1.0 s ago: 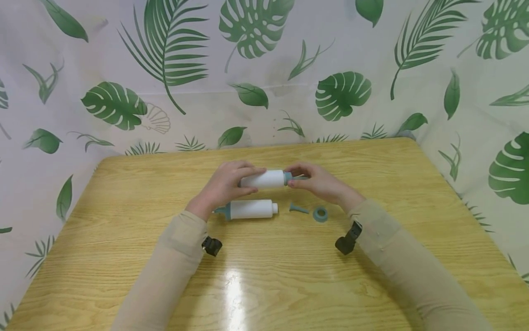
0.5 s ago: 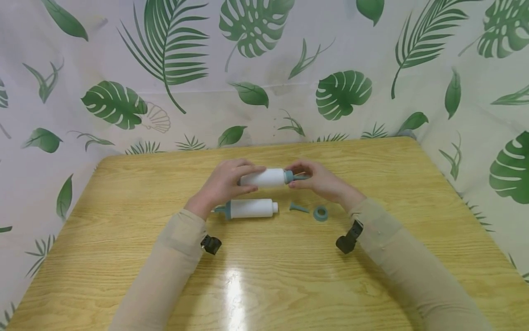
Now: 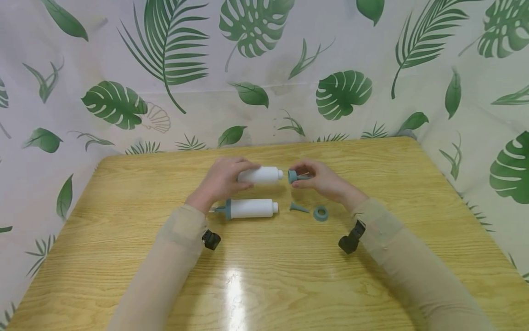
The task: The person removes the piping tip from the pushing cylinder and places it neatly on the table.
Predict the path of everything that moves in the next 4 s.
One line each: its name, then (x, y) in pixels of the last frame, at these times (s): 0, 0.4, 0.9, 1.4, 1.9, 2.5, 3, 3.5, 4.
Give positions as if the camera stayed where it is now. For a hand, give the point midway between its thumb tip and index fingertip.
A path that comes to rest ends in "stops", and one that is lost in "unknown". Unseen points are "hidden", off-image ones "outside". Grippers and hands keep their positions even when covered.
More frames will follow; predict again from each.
blue screw ring: (293, 176) (293, 178) (293, 180) (289, 182) (283, 183) (279, 183) (276, 185) (279, 186) (283, 185)
blue piping tip: (303, 177) (303, 179) (303, 181) (299, 183) (291, 185) (288, 184) (285, 185) (286, 185) (277, 185)
left hand: (266, 175) (262, 177) (261, 175) (272, 173) (290, 183) stops

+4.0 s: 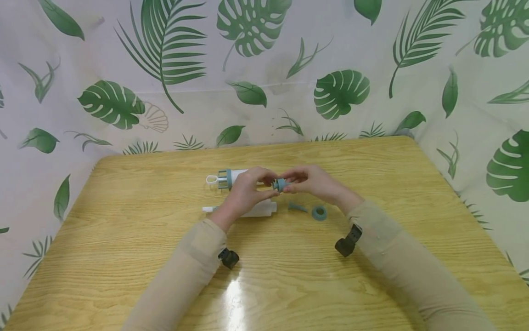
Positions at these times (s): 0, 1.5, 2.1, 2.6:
blue screw ring: (281, 185) (313, 180) (315, 185) (315, 185)
blue piping tip: (275, 185) (294, 182) (296, 186) (298, 186)
left hand: (286, 184) (296, 181) stops
right hand: (288, 183) (315, 177) (316, 182) (317, 183)

